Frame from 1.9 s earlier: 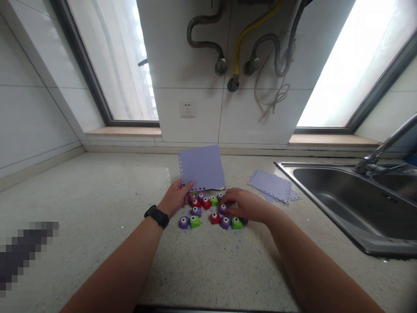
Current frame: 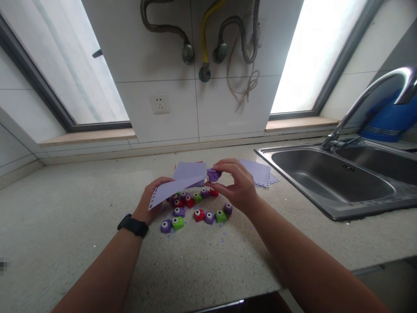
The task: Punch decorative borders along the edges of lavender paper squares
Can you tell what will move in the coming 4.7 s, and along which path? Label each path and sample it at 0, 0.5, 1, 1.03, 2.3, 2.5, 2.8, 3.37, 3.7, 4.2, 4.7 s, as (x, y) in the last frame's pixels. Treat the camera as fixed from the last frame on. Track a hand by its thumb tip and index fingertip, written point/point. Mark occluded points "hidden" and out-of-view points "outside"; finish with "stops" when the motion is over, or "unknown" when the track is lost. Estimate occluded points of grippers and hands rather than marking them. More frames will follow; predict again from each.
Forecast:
lavender paper square with punched edges: (176, 187) (173, 184) (176, 189) (176, 189) (161, 180) (161, 180) (161, 181) (160, 186) stops
purple craft punch: (213, 175) (213, 176) (212, 176) (212, 176) (207, 184) (207, 184) (208, 184) (206, 190) stops
left hand: (174, 190)/(174, 182) (173, 187)/(173, 181) (172, 193)/(171, 182) (172, 192)/(171, 182) (167, 183)/(166, 185) (167, 183)/(166, 183) (166, 183)/(165, 183) (169, 184)/(165, 184) stops
right hand: (208, 182)/(213, 170) (208, 183)/(212, 170) (208, 184)/(210, 172) (208, 183)/(211, 171) (198, 195)/(208, 180) (199, 194)/(208, 179) (199, 194)/(209, 180) (197, 199)/(206, 185) stops

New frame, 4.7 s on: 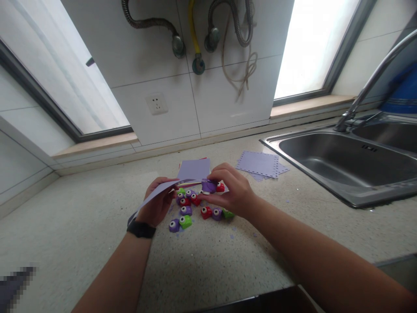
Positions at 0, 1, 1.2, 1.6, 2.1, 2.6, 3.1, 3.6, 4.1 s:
lavender paper square with punched edges: (164, 187) (163, 195) (166, 192) (173, 184) (180, 177) (179, 179) (185, 179) stops
purple craft punch: (208, 187) (207, 184) (208, 179) (208, 176) (212, 173) (211, 173) (212, 167) (212, 169) (211, 172)
left hand: (172, 184)/(168, 183) (178, 189)/(177, 185) unknown
right hand: (199, 198)/(207, 182) (197, 198)/(206, 179) (199, 192)/(208, 175) (200, 186)/(210, 172) (204, 184)/(211, 169) (203, 186)/(206, 169) (213, 166)/(209, 165) (212, 165)/(208, 169) (210, 169)/(209, 173)

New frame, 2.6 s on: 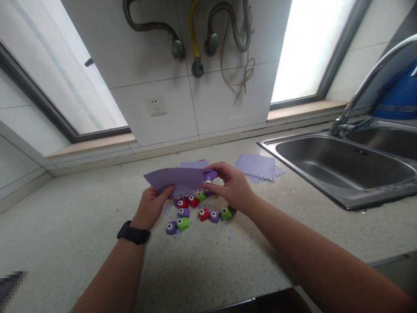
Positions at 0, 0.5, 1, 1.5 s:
right hand: (201, 188)/(205, 171) (211, 168)/(207, 167) (210, 168)/(206, 171) (209, 171)/(207, 175)

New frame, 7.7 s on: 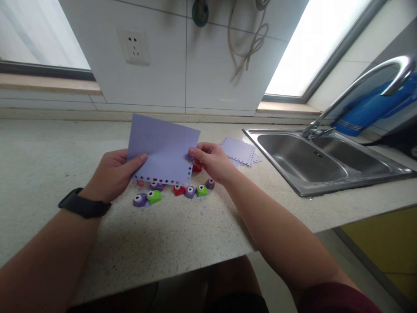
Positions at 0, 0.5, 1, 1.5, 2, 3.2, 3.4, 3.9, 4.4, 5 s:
lavender paper square with punched edges: hidden (162, 153) (162, 152) (161, 151) (158, 149) (150, 138) (152, 138) (144, 143) (148, 147) (149, 148)
purple craft punch: (192, 154) (192, 153) (191, 153) (195, 149) (201, 145) (200, 178) stops
right hand: (188, 149)/(193, 157) (186, 148)/(195, 156) (185, 150)/(193, 156) (191, 146)/(193, 147) (200, 138)/(200, 149) (194, 174)/(204, 177) (195, 175)/(204, 178) (196, 164)/(206, 172) (199, 158)/(207, 169) (204, 155)/(208, 167)

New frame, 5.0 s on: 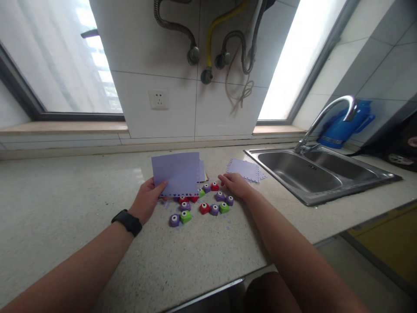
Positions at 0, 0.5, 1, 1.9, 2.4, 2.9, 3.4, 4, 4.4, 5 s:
green craft punch: (224, 208) (224, 208) (224, 208) (224, 208) (224, 208) (224, 207) (235, 172) (215, 161) (212, 167) (212, 168)
right hand: (219, 177)/(222, 187) (219, 176)/(221, 187) (222, 172)/(222, 184) (223, 173)/(224, 183) (221, 208)/(221, 200) (223, 213)/(221, 203) (231, 174)/(235, 170) (212, 171)/(218, 157) (211, 178)/(213, 162) (210, 179)/(211, 163)

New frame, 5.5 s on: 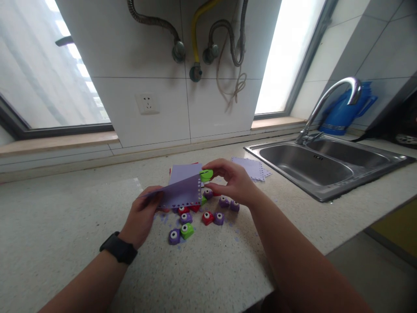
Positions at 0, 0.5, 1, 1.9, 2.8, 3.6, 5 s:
right hand: (206, 188)/(204, 170) (204, 177)/(203, 172) (204, 174)/(203, 175) (203, 178)/(202, 174) (202, 178)/(202, 175) (201, 179)/(202, 176) (200, 181)/(200, 180)

